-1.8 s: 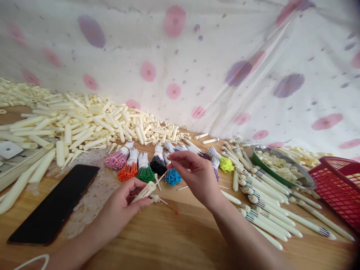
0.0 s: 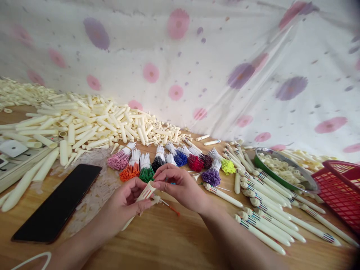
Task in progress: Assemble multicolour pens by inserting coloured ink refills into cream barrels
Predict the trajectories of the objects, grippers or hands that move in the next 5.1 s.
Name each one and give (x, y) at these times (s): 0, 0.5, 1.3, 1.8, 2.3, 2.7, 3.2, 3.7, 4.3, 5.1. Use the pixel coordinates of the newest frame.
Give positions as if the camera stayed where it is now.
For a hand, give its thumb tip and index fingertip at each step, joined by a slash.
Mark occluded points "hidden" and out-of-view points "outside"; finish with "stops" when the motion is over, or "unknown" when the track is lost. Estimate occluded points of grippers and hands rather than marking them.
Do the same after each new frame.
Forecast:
cream slotted pen barrel: (144, 196) (148, 208) (151, 213) (152, 211) (151, 211) (149, 203) (124, 193) (129, 201) (130, 202) (149, 198)
orange-tipped ink refill: (154, 190) (156, 202) hidden hidden hidden hidden hidden hidden hidden hidden
left hand: (155, 199)/(148, 193) (160, 215)/(153, 207) (161, 221)/(157, 210) (163, 219)/(158, 206) (163, 216)/(160, 203) (159, 209)/(153, 203) (134, 173)/(126, 172) (139, 179)/(137, 180) (142, 180)/(138, 180) (158, 202)/(154, 198)
right hand: (152, 185)/(154, 189) (162, 198)/(160, 203) (164, 210)/(163, 215) (168, 218)/(166, 216) (161, 214)/(166, 211) (160, 206)/(161, 202) (147, 182)/(145, 169) (144, 181)/(146, 175) (148, 186)/(140, 180) (194, 162)/(194, 160)

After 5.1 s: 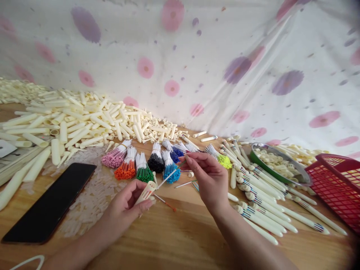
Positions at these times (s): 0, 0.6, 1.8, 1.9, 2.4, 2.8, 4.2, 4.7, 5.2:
cream slotted pen barrel: (145, 195) (146, 199) (145, 206) (145, 209) (145, 212) (149, 215) (141, 199) (144, 199) (148, 200)
teal tweezers: (196, 187) (196, 187) (196, 187) (196, 187) (196, 187) (196, 187) (196, 187) (200, 190) (177, 207)
green-tipped ink refill: (168, 178) (161, 184) (155, 194) hidden hidden hidden hidden hidden hidden
left hand: (154, 199)/(150, 195) (156, 203)/(152, 202) (157, 208)/(152, 206) (157, 211)/(153, 208) (157, 216)/(155, 212) (159, 221)/(156, 214) (134, 198)/(139, 198) (136, 199)/(141, 198) (142, 200)/(149, 197)
right hand: (189, 158)/(188, 156) (172, 169)/(171, 167) (157, 192)/(161, 195) (158, 194)/(163, 197) (158, 199)/(159, 207) (164, 208)/(159, 211) (176, 171)/(185, 182) (203, 192)/(203, 193) (182, 204)/(175, 203)

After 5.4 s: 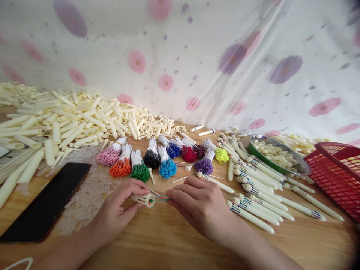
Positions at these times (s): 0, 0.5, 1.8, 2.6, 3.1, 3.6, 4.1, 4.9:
cream slotted pen barrel: (144, 200) (145, 201) (143, 207) (147, 211) (144, 202) (133, 183) (135, 184) (142, 190)
teal tweezers: (165, 199) (161, 201) (166, 208) (163, 213) (179, 201) hidden hidden (182, 191)
left hand: (139, 198)/(146, 195) (141, 199)/(148, 196) (142, 206)/(143, 205) (143, 208)/(147, 212) (142, 201)/(143, 200) (143, 181)/(140, 181) (144, 183)/(142, 183) (144, 188)/(152, 186)
right hand: (173, 197)/(168, 198) (173, 202)/(171, 205) (182, 207)/(174, 210) (175, 213)/(179, 224) (186, 201)/(187, 203) (172, 173)/(171, 171) (154, 161)/(154, 155) (190, 152)/(189, 151)

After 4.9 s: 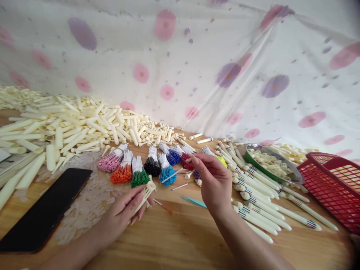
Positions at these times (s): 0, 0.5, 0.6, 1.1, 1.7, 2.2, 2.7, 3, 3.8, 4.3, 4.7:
cream slotted pen barrel: (144, 197) (146, 203) (146, 202) (144, 200) (144, 197) (145, 198) (144, 209) (147, 208) stops
teal tweezers: (195, 202) (195, 202) (195, 202) (195, 202) (195, 202) (190, 198) (186, 194) (183, 192) (167, 213) stops
black-tipped ink refill: (174, 174) (165, 183) (163, 185) (153, 188) hidden hidden hidden hidden hidden hidden hidden
left hand: (147, 195)/(154, 193) (151, 206)/(160, 200) (151, 206)/(160, 202) (149, 204)/(156, 198) (141, 200)/(152, 183) (144, 204)/(154, 190) (141, 206)/(144, 204) stops
right hand: (192, 159)/(190, 158) (175, 171)/(175, 170) (172, 173)/(172, 173) (155, 188)/(155, 190) (154, 192)/(151, 191) (166, 186)/(164, 191) (195, 195)/(194, 199) (187, 194)/(179, 193) (169, 212)/(168, 215) (169, 210)/(168, 217) (173, 208)/(172, 219)

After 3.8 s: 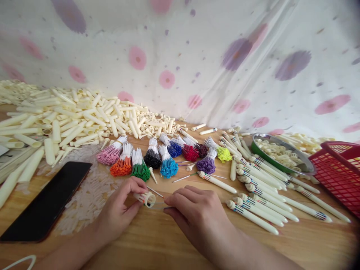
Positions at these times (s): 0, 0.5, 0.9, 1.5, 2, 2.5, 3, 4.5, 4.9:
cream slotted pen barrel: (146, 198) (146, 199) (147, 198) (152, 200) (150, 198) (143, 199) (144, 197) (152, 193) (160, 199)
teal tweezers: (166, 207) (165, 206) (164, 205) (166, 200) (172, 199) (189, 193) (194, 198) stops
light-blue-tipped ink refill: hidden hidden hidden hidden hidden hidden hidden (174, 168) (179, 175)
left hand: (139, 197)/(141, 196) (140, 196)/(143, 195) (141, 197)/(143, 195) (147, 205)/(160, 191) (145, 202)/(153, 192) (139, 196)/(142, 195) (138, 194)/(141, 196) (160, 197)/(152, 194) (177, 188)/(166, 188)
right hand: (168, 205)/(168, 209) (169, 203)/(168, 210) (172, 202)/(172, 212) (177, 199)/(175, 209) (175, 198)/(173, 201) (187, 193)/(180, 191) (161, 218)/(150, 208) (173, 165)/(169, 165) (187, 173)/(182, 173)

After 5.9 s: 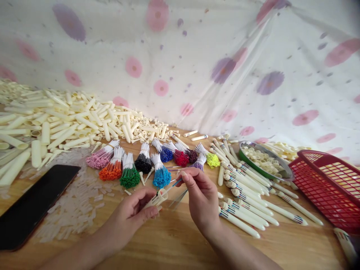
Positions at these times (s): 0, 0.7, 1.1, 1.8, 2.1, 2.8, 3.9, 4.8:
cream slotted pen barrel: (155, 200) (145, 192) (145, 193) (151, 201) (150, 199) (142, 197) (144, 198) (153, 202)
teal tweezers: (180, 198) hidden hidden (172, 194) (181, 177) (164, 201) (163, 201) (168, 201)
light-blue-tipped ink refill: (172, 187) (156, 190) (155, 191) hidden hidden hidden hidden hidden
left hand: (159, 205)/(163, 199) (143, 193)/(148, 189) (144, 194)/(148, 191) (145, 205)/(157, 192) (145, 201)/(154, 193) (134, 193)/(136, 196) (134, 194)/(138, 196) (148, 205)/(159, 192)
right hand: (184, 173)/(179, 179) (160, 189)/(158, 200) (160, 188)/(158, 197) (180, 194)/(178, 195) (182, 180)/(178, 179) (169, 200)/(172, 207) (167, 200)/(172, 209) (176, 199)/(177, 206)

